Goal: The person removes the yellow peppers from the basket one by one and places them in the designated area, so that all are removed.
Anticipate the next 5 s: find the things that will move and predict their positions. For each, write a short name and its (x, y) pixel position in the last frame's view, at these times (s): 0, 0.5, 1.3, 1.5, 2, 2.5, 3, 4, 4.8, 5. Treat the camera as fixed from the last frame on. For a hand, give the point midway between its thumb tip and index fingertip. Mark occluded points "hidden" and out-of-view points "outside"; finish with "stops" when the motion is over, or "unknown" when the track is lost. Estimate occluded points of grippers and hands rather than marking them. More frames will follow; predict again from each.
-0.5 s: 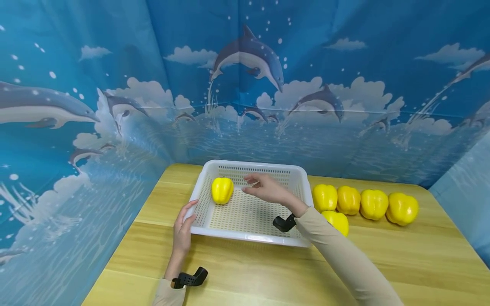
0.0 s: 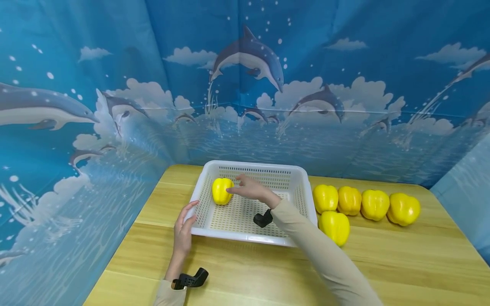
yellow bell pepper: (222, 191) (222, 191) (221, 193) (220, 195) (219, 197) (224, 192) (231, 189) (264, 180) (320, 190) (336, 195)
right hand: (239, 184) (232, 186) (232, 187) (230, 190) (228, 191) (234, 187) (241, 183) (276, 173) (334, 181) (349, 186)

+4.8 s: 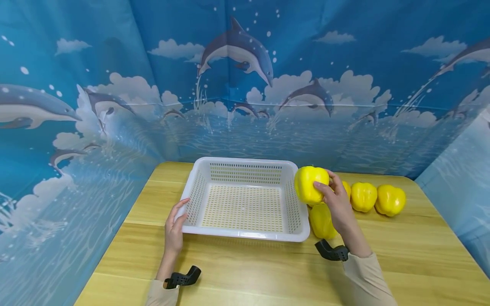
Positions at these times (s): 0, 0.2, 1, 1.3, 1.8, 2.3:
yellow bell pepper: (311, 184) (326, 188) (354, 209) (357, 215) (354, 222) hidden
right hand: (324, 175) (339, 179) (372, 204) (375, 210) (371, 217) unknown

